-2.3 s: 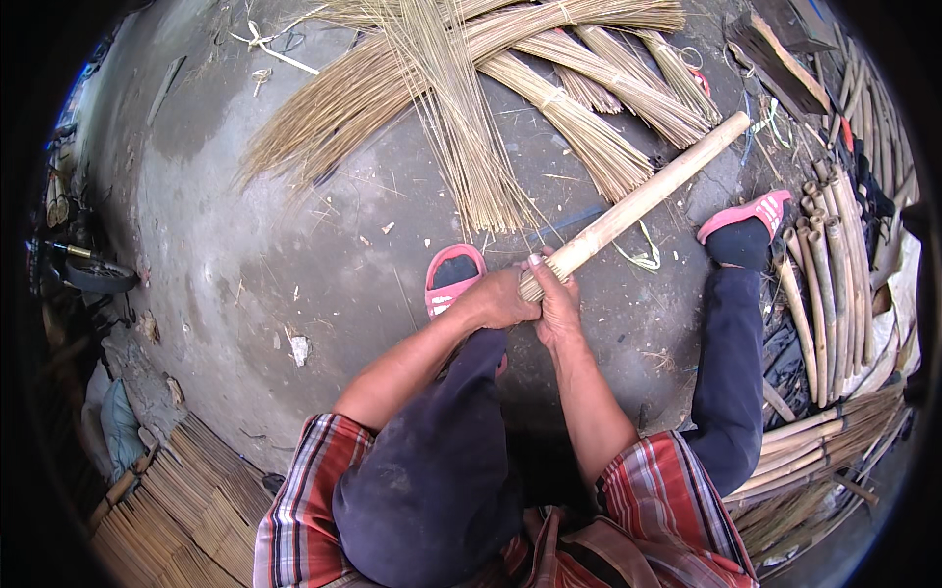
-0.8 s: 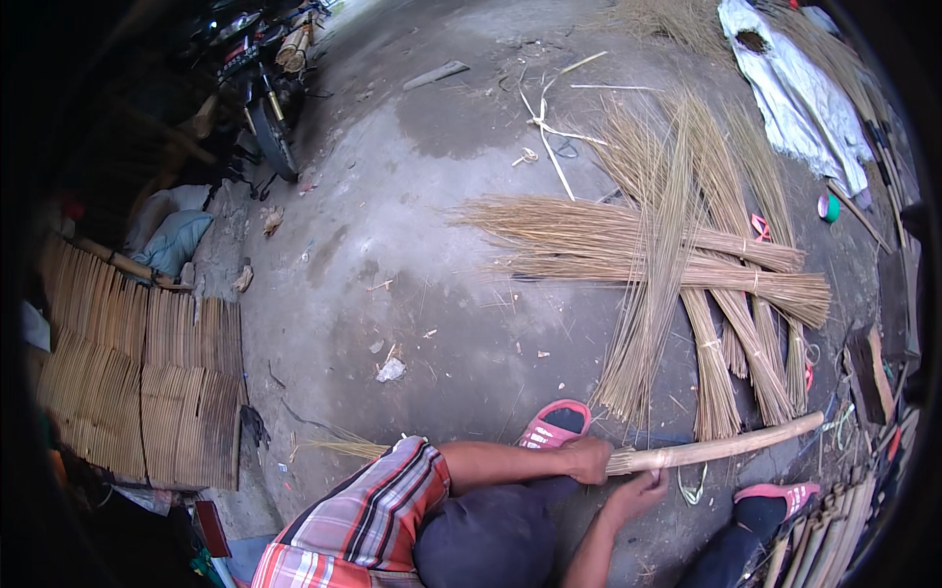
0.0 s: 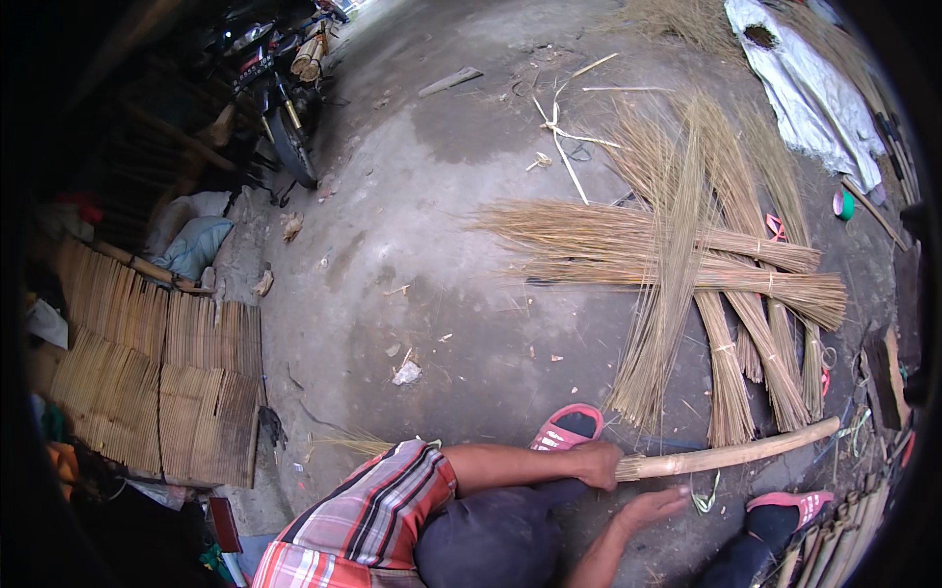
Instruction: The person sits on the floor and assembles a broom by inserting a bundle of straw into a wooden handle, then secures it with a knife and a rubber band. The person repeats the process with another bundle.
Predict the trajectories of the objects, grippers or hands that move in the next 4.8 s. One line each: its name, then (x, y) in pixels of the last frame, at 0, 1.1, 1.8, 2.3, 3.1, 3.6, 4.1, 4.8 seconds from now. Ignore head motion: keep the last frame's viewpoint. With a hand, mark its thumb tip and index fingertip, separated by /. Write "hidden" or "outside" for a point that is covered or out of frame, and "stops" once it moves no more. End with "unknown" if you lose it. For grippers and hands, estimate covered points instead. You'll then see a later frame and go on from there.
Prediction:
thin bundle of straw bristles: (368, 445) (403, 439) (383, 443) (379, 445) (388, 447) (389, 441) (387, 442) (500, 448)
left hand: (607, 487)/(606, 473) (605, 474)/(602, 465) (609, 484)/(615, 463) (610, 486)/(613, 464) (605, 481)/(600, 474) (610, 499)/(599, 489) (612, 500)/(604, 494) (600, 478)/(593, 464)
right hand: (687, 486)/(690, 473) (652, 454)/(673, 445) (668, 481)/(640, 453) (651, 460)/(631, 450) (624, 462)/(625, 434) (626, 466)/(628, 465) (624, 471)/(626, 468) (618, 463)/(624, 440)

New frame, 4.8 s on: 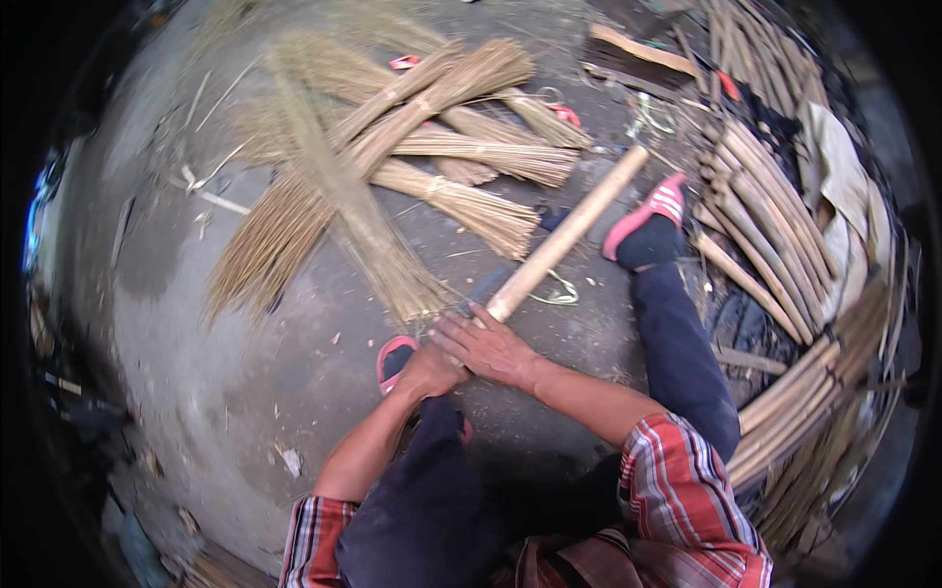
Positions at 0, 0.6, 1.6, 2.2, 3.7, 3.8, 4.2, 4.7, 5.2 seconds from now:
pale bamboo broom handle: (567, 235) (537, 241) (534, 241) (546, 247) (589, 270) (592, 258) (550, 243) (536, 249) (537, 253)
thin bundle of straw bristles: (382, 437) (433, 351) (430, 348) (343, 443) (419, 441) (423, 439) (414, 424) (348, 439) (358, 441)
dark rubber strip: hidden (715, 314) (776, 293) (676, 274) (482, 369) (477, 365) (507, 361) (482, 362) (444, 351)
left hand: (467, 372)/(452, 370) (448, 369)/(431, 356) (441, 367)/(422, 351) (450, 365)/(434, 358) (489, 424)/(486, 421) (490, 426)/(489, 423) (486, 393)/(478, 384) (450, 370)/(441, 357) (444, 366)/(436, 352)
right hand: (458, 352)/(439, 334) (722, 303)/(720, 303) (789, 287)/(780, 273) (672, 294)/(658, 290) (469, 359)/(482, 360) (467, 356)/(480, 355) (502, 368)/(491, 364) (492, 367)/(492, 340) (469, 371)/(469, 357)

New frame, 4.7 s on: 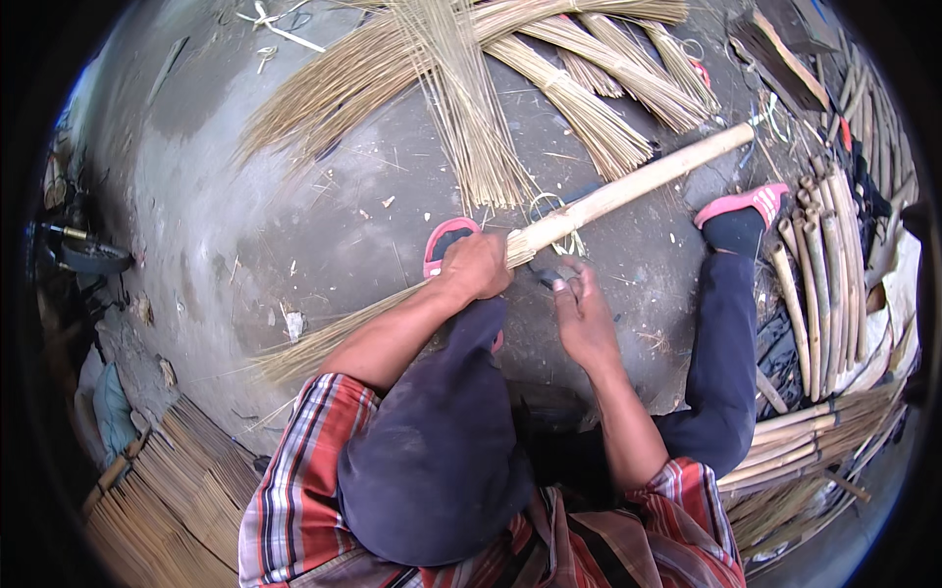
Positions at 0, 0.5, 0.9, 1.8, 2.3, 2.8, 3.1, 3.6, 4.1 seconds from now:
pale bamboo broom handle: (636, 184) (635, 187) (635, 189) (687, 194) (668, 201) (659, 202) (619, 219) (672, 197) (666, 201)
thin bundle of straw bristles: (368, 316) (378, 320) (379, 320) (458, 327) (363, 331) (358, 331) (352, 335) (356, 333) (359, 333)
dark rubber strip: (548, 275) (513, 249) (523, 254) (539, 278) (537, 261) (527, 243) (527, 242) (524, 242) (514, 225)
left hand: (503, 272)/(497, 254) (499, 265)/(493, 248) (496, 262)/(489, 243) (544, 316)/(539, 299) (522, 276)/(520, 271) (522, 276)/(522, 261) (521, 280)/(520, 263) (520, 277)/(518, 264) (525, 280)/(518, 273)
right hand: (557, 284)/(564, 256) (534, 280)/(537, 265) (534, 269)/(539, 256) (550, 280)/(549, 265) (526, 235)/(531, 249) (643, 129)/(658, 73) (679, 122)/(692, 79) (493, 182)/(514, 154) (519, 233)/(535, 237)

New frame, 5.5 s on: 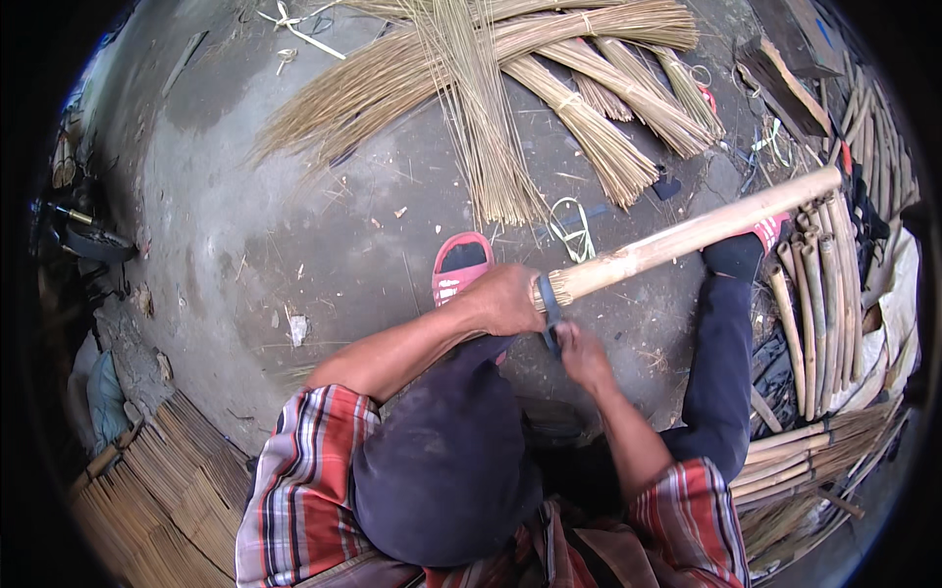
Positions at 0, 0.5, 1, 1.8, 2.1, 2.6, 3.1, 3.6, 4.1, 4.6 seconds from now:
pale bamboo broom handle: (695, 234) (673, 230) (674, 237) (657, 235) (664, 219) (730, 316) (676, 220) (663, 229) (691, 218) (673, 223)
thin bundle of straw bristles: (434, 362) (353, 345) (362, 339) (390, 321) (391, 322) (463, 347) (387, 323) (396, 322) (456, 339) (387, 317)
dark rubber strip: (549, 301) (538, 276) (546, 280) (543, 292) (548, 298) (554, 334) (538, 247) (547, 290) (547, 291) (542, 272)
left hand: (542, 324)/(534, 309) (547, 313)/(532, 289) (538, 302)/(529, 298) (519, 291)/(510, 282) (523, 281)/(517, 275) (556, 373)/(548, 366) (529, 294)/(519, 277) (528, 293)/(524, 270) (541, 317)/(532, 308) (548, 303)/(533, 277)
right hand: (560, 322)/(561, 331) (563, 289)/(565, 293) (554, 266)/(549, 283) (557, 311)/(550, 331) (571, 354)/(569, 370) (560, 311)/(564, 301) (540, 256)/(549, 260) (561, 303)/(548, 318) (573, 333)/(572, 335) (579, 282)/(581, 287)

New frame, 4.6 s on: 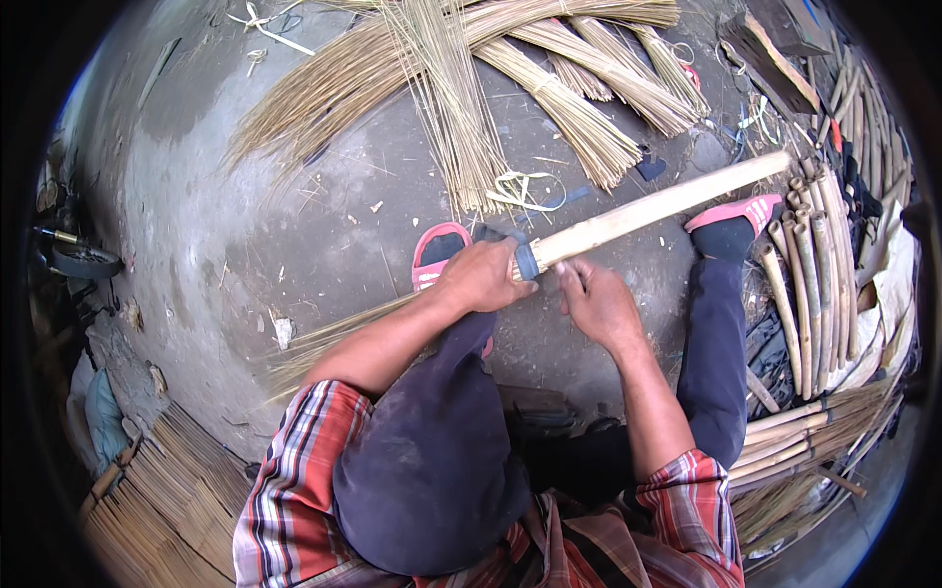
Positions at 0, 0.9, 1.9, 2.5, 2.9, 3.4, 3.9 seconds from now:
pale bamboo broom handle: (659, 204) (640, 205) (653, 202) (646, 203) (641, 201) (640, 199) (651, 206)
thin bundle of straw bristles: (368, 316) (371, 319) (375, 328) (318, 376) (348, 364) (388, 347) (430, 329)
left hand: (532, 292)/(515, 266) (514, 271)/(499, 250) (529, 287)/(516, 259) (531, 284)/(522, 264) (534, 278)/(521, 268) (536, 280)/(521, 279) (532, 299)/(525, 285)
right hand: (563, 269)/(565, 273) (553, 319)/(546, 343) (551, 254)/(534, 228) (544, 271)/(546, 275) (531, 293)/(539, 297) (546, 286)/(558, 284) (549, 278)/(547, 259)

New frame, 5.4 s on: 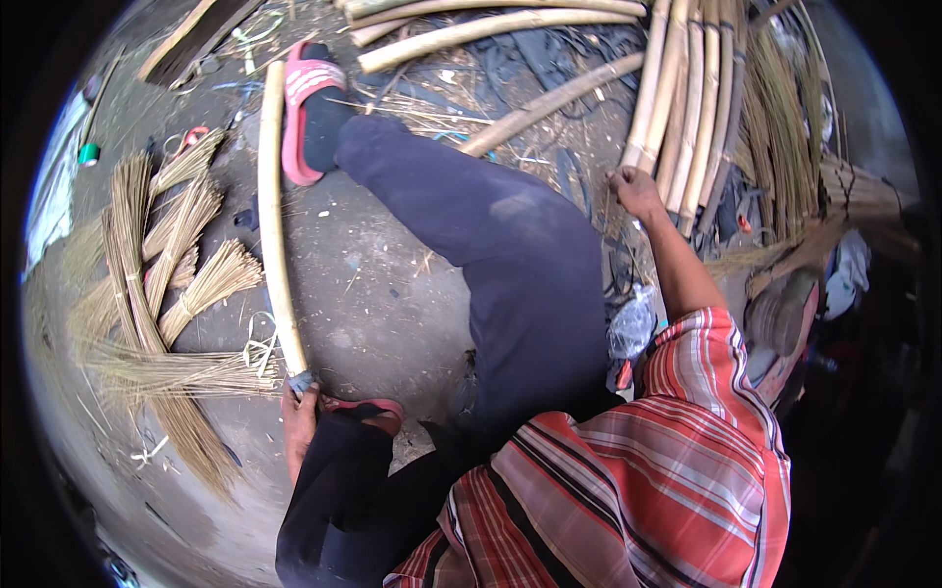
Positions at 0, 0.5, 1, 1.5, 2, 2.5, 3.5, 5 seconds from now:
pale bamboo broom handle: (272, 228) (256, 220) (259, 222) (274, 229) (262, 248) (261, 256) (248, 244) (285, 246)
dark rubber strip: (302, 384) (288, 378) (286, 374) (306, 367) (307, 363) (306, 364) (304, 374) (319, 365)
dark rubber strip: hidden (615, 272) (603, 254) (490, 148) (298, 364) (311, 365) (352, 352) (320, 370)
left hand: (312, 385)/(304, 374) (302, 386)/(288, 376) (302, 384)/(283, 375) (323, 378)/(296, 364) (322, 379)/(293, 366) (322, 379)/(285, 373) (321, 383)/(313, 378) (335, 372)/(309, 368)
right hand: (609, 175)/(613, 185) (620, 276)/(621, 280) (611, 230)/(609, 232) (505, 184)/(501, 184) (297, 363)/(297, 354) (309, 361)/(325, 372) (373, 351)/(387, 349) (333, 371)/(340, 381)

